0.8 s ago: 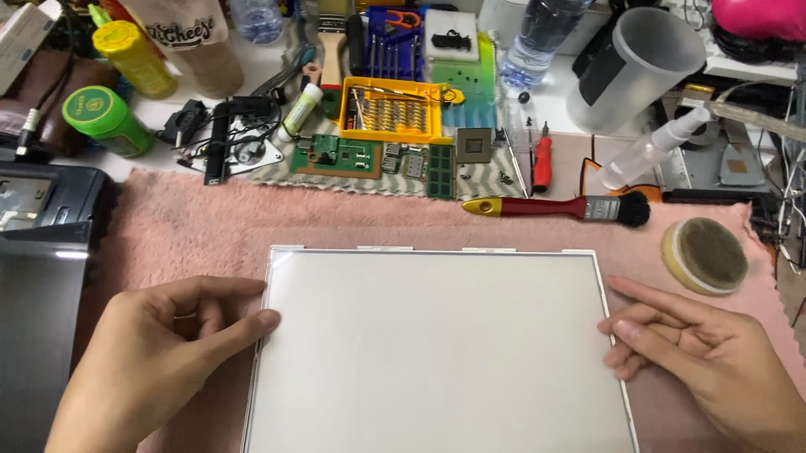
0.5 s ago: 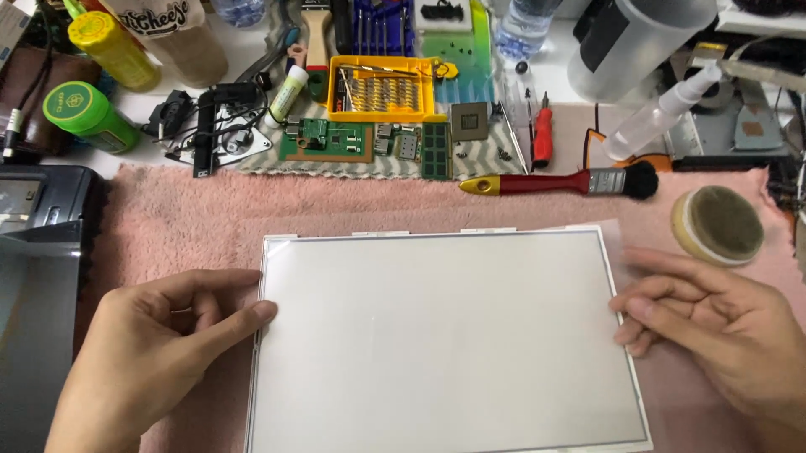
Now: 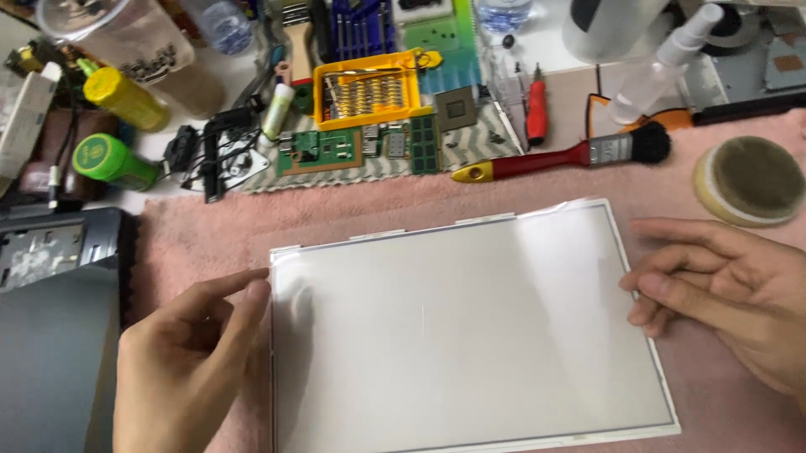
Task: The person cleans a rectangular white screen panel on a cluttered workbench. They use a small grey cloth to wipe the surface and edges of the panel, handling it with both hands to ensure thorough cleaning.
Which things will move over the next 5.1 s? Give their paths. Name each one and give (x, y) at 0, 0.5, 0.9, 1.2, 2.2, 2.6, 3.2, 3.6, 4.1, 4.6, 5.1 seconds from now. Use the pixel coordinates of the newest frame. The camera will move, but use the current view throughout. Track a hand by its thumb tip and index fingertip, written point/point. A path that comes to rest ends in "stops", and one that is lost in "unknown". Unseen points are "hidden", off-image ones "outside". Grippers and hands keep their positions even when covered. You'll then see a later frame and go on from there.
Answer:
clear plastic film sheet: (458, 327) (463, 318) (458, 309) (458, 306) (447, 308) (449, 309) (446, 312) (449, 308) (453, 310) (456, 320) (439, 331)
left hand: (258, 290)/(270, 284) (563, 238)/(579, 195) (565, 259)/(580, 201) (562, 260)/(581, 207) (542, 236)/(551, 199) (554, 255)/(557, 211) (559, 258)/(560, 218) (563, 262)/(561, 223) (585, 283)/(563, 209) (530, 225)/(537, 193) (525, 228)/(534, 193)
right hand: (649, 285)/(634, 229) (642, 285)/(620, 227) (635, 289)/(619, 230) (651, 280)/(626, 226) (620, 332)/(613, 246) (621, 351)/(611, 245) (621, 361)/(606, 247) (623, 359)/(605, 246) (620, 362)/(602, 248) (742, 315)/(658, 233) outside/(640, 364)

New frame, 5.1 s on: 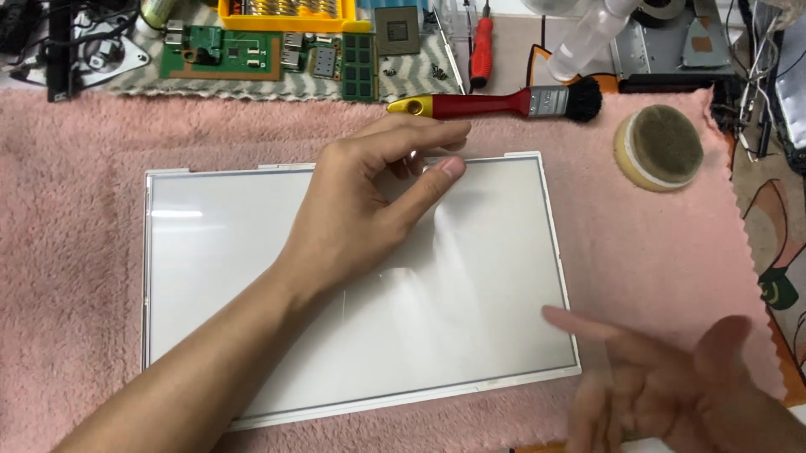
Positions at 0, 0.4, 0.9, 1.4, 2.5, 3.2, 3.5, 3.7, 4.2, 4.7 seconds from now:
clear plastic film sheet: (355, 279) (351, 284) (357, 281) (356, 276) (356, 272) (371, 266) (371, 264) (367, 265) (347, 273) (367, 270)
left hand: (458, 165)/(471, 129) (448, 156)/(464, 126) (464, 176)/(476, 144) (488, 206)/(485, 153) (441, 160)/(461, 146) (446, 166)/(461, 154) (462, 169)/(470, 161) (478, 181)/(478, 163) (473, 170)/(474, 158) (493, 205)/(491, 152)
right hand: (730, 305)/(547, 317) (551, 376)/(503, 318) (632, 295)/(622, 280) (584, 341)/(579, 317) (565, 381)/(568, 345) (569, 356)/(575, 322) (575, 352)/(575, 330) (581, 345)/(572, 336) (562, 350)/(569, 326) (582, 345)/(571, 334)

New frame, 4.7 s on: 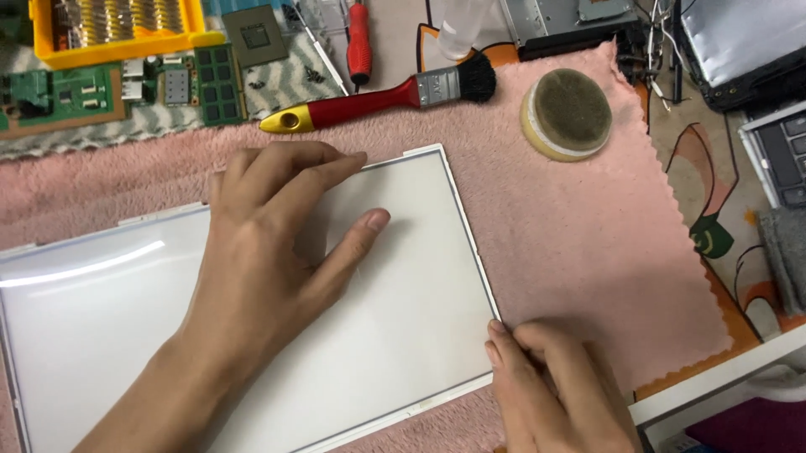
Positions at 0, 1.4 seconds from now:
clear plastic film sheet: (242, 322) (299, 318)
left hand: (380, 218)/(365, 159) (499, 290)/(445, 139)
right hand: (504, 348)/(491, 337) (487, 365)/(495, 351)

